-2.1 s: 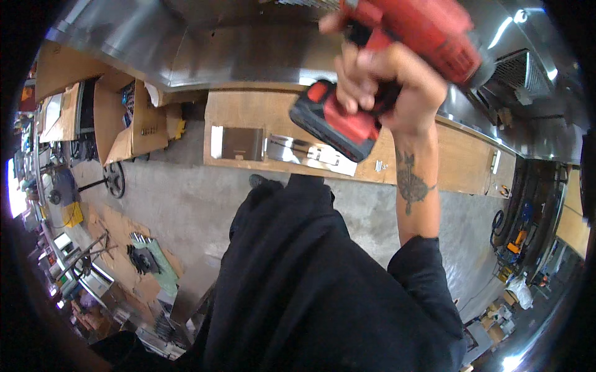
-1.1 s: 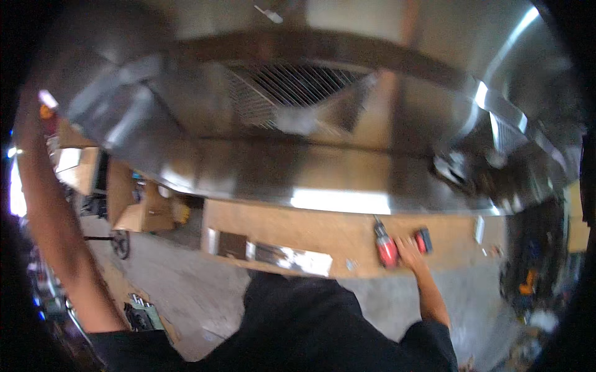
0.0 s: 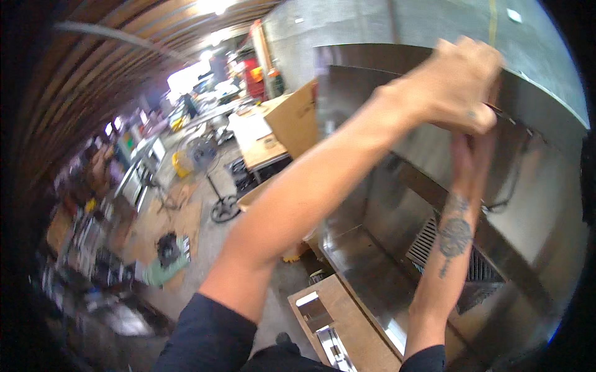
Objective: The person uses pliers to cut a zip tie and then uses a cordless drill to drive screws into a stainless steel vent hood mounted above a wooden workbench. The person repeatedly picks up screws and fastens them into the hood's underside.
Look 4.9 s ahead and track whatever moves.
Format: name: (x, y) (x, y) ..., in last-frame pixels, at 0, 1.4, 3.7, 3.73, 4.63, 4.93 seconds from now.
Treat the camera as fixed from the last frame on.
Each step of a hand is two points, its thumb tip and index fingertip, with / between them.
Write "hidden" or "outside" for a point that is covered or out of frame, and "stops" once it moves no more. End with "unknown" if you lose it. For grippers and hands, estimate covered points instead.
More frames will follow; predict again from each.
left hand: (482, 107)/(489, 79) (507, 130)/(505, 80) (514, 134)/(517, 98) (515, 134)/(517, 98) (510, 138)/(512, 108) (508, 130)/(506, 98)
right hand: (458, 115)/(467, 98) (506, 116)/(504, 106) unknown

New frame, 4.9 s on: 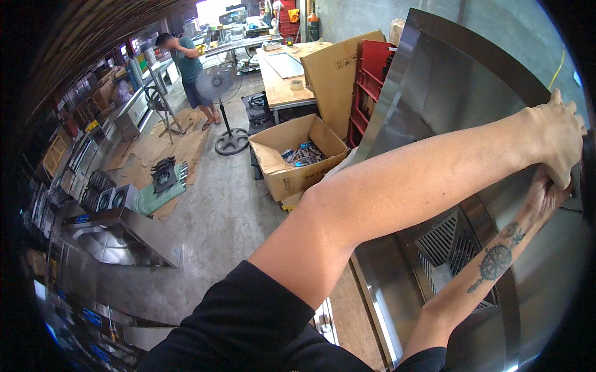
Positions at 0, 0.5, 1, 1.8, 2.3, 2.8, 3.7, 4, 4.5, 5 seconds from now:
left hand: (560, 180)/(566, 152) (560, 184)/(570, 150) (564, 183)/(573, 147) (562, 183)/(574, 142) (564, 185)/(576, 140) (546, 131)/(555, 110) (556, 158)/(559, 154) (568, 157)/(571, 147) (570, 161)/(572, 144) (579, 155)/(575, 138)
right hand: (564, 169)/(564, 153) (567, 170)/(565, 154) (560, 165)/(560, 153) (544, 161)/(549, 160) (540, 157)/(546, 156) (551, 200)/(551, 180) unknown

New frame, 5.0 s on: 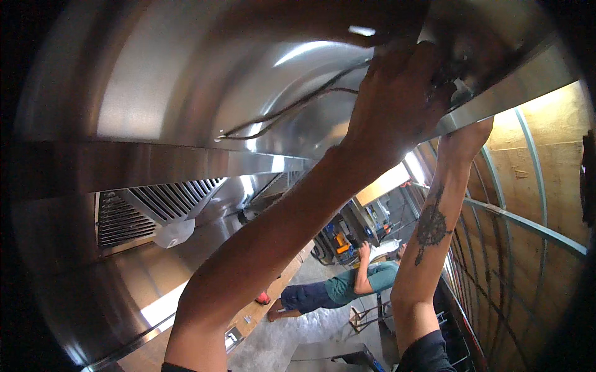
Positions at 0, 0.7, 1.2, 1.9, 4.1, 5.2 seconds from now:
red and black cordless drill: (263, 298) (263, 298) (263, 298) (263, 298) (248, 289) (171, 289)
left hand: (442, 90)/(440, 65) (436, 88)/(439, 69) (448, 84)/(447, 68) (443, 66)/(447, 65) (475, 89)/(450, 61) (438, 53)/(453, 48)
right hand: (463, 90)/(475, 76) (445, 88)/(467, 74) (452, 89)/(470, 83) (460, 93)/(466, 87) (256, 287)/(249, 280) (184, 300)/(177, 293)

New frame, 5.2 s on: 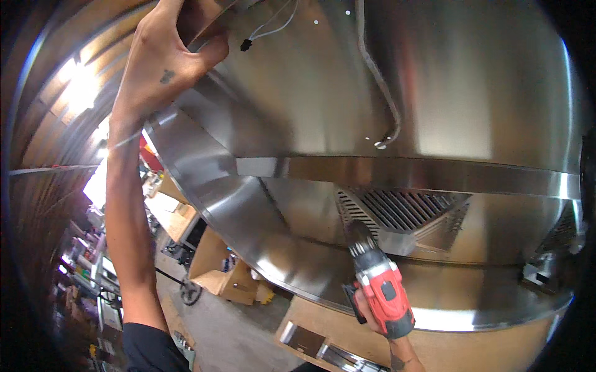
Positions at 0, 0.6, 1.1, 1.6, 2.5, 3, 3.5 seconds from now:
red and black cordless drill: (380, 288) (300, 163) (287, 145) (283, 142) (283, 143) stops
left hand: (215, 29)/outside (213, 18)/outside (217, 13)/outside (214, 23)/outside (216, 22)/(201, 3) (211, 29)/(200, 1) (210, 32)/(199, 0)
right hand: (368, 295)/(370, 287) (285, 177)/(272, 160) (272, 155)/(248, 139) (276, 158)/(252, 156) (273, 155)/(252, 155) (273, 156)/(245, 143) (265, 163)/(239, 150)

